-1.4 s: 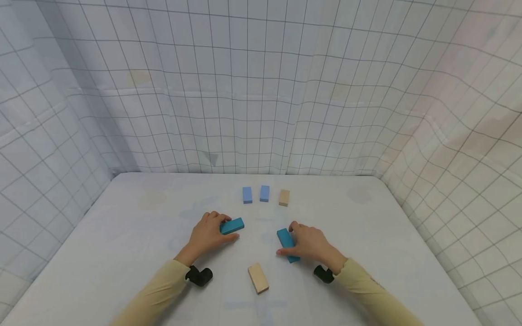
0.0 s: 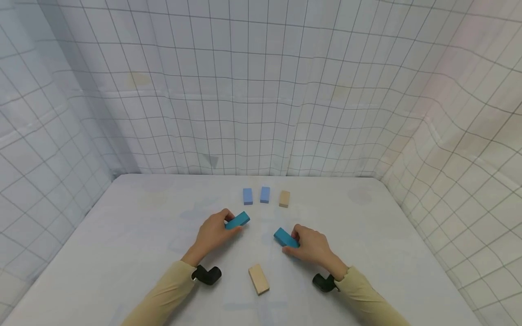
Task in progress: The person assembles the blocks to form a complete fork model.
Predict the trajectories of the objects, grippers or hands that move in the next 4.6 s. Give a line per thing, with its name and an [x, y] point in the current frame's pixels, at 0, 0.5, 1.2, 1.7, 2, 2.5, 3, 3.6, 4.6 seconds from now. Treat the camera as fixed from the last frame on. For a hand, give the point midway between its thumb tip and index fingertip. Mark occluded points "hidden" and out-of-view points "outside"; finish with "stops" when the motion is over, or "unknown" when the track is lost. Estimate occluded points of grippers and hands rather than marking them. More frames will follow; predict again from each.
long teal block: [237, 221] [250, 226] [255, 229] [256, 232] [258, 232] [260, 233] stops
long teal block: [287, 240] [288, 237] [291, 233] [291, 232] [289, 231] [290, 229] [287, 224] [280, 213] [267, 209]
left hand: [231, 224] [245, 224] [248, 226] [249, 227] [249, 228] [255, 234] [254, 238] stops
right hand: [280, 245] [281, 243] [284, 239] [284, 238] [283, 238] [283, 236] [279, 229] [273, 217] [262, 210]

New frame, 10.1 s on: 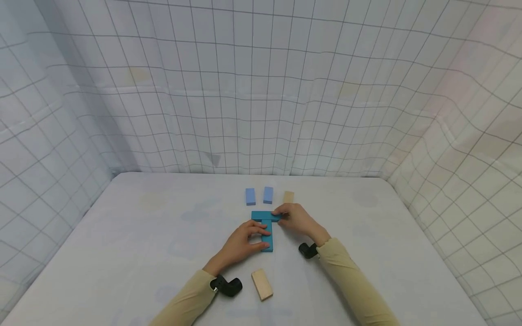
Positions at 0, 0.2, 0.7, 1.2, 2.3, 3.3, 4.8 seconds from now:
natural wood block: [262, 284] [262, 284] [262, 284] [262, 284] [262, 285] [266, 284] [267, 272]
right hand: [267, 218] [267, 218] [268, 220] [262, 246] [258, 286] [261, 288] [263, 280]

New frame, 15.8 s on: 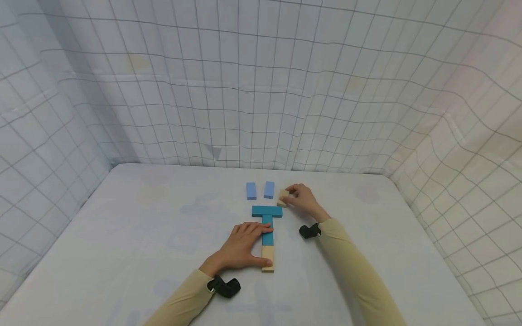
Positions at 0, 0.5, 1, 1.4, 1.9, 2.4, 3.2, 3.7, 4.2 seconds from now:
right hand: [276, 195] [276, 195] [276, 196] [276, 197] [276, 197] [276, 197] [273, 192] [264, 192] [263, 195]

